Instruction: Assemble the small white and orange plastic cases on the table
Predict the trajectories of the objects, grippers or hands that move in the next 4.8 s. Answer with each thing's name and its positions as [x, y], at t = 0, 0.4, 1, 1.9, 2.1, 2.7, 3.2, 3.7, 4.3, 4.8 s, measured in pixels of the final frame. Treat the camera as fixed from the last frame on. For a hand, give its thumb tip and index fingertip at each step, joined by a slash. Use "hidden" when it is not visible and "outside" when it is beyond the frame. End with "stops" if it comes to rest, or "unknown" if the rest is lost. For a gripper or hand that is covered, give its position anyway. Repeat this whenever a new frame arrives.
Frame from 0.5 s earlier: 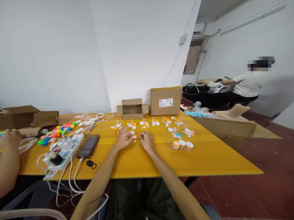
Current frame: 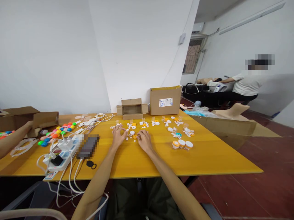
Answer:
small orange round case: [135, 137] [135, 137] [135, 138] [131, 141] stops
left hand: [126, 131]/[126, 132] [127, 133]/[128, 133] [127, 134]/[128, 133] [127, 134]/[130, 132] [127, 136]/[133, 133] [129, 136]/[130, 137] [127, 136]/[132, 133] [127, 137]/[131, 134] [127, 137]/[130, 136] [128, 138]/[131, 138]
right hand: [137, 137]/[135, 137] [137, 139]/[134, 139] [137, 139]/[135, 140] [132, 143]/[130, 143] [135, 141]/[132, 141] [132, 142]/[130, 142] [133, 141]/[130, 142] [138, 140]/[132, 137] [143, 137]/[137, 136] [139, 139]/[134, 136]

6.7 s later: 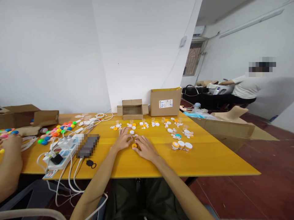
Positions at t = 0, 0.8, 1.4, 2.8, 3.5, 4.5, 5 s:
small orange round case: [134, 146] [138, 142] [142, 135] [138, 138] [138, 140] [137, 141] [136, 142]
left hand: [130, 140]/[132, 142] [133, 140]/[135, 143] [138, 143]/[139, 144] [129, 139]/[136, 140] [132, 141]/[137, 138] [128, 138]/[131, 135] [130, 140]/[133, 138]
right hand: [133, 148]/[133, 146] [137, 143]/[137, 143] [140, 134]/[141, 136] [136, 139]/[136, 140] [138, 141]/[136, 140] [135, 143]/[135, 142] [138, 141]/[135, 141]

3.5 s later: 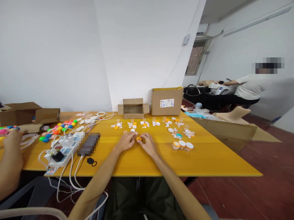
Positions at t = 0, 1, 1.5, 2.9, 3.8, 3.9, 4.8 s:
left hand: [132, 140]/[138, 137] [129, 136]/[131, 134] [130, 138]/[133, 137] [128, 137]/[129, 136] [129, 138]/[131, 135] [129, 138]/[131, 136] [133, 139]/[133, 137]
right hand: [138, 140]/[137, 139] [136, 142]/[136, 141] [138, 140]/[135, 139] [138, 134]/[131, 132] [137, 136]/[131, 135] [137, 136]/[131, 137] [140, 136]/[135, 137]

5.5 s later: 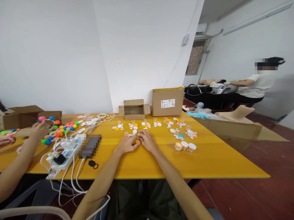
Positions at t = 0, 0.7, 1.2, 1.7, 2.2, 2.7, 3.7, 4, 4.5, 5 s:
left hand: [138, 143]/[138, 140] [137, 143]/[138, 140] [138, 143]/[138, 140] [138, 143]/[138, 141] [137, 143]/[138, 141] [137, 143]/[138, 141] [131, 139]/[133, 137] stops

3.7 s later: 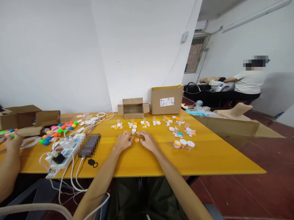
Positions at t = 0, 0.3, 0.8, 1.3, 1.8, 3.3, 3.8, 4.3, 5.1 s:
right hand: [140, 140]/[136, 138] [138, 142]/[134, 138] [137, 142]/[134, 139] [137, 142]/[135, 139] [137, 142]/[135, 139] [137, 142]/[135, 139] [140, 134]/[135, 133] [138, 134]/[133, 133] [139, 142]/[134, 138]

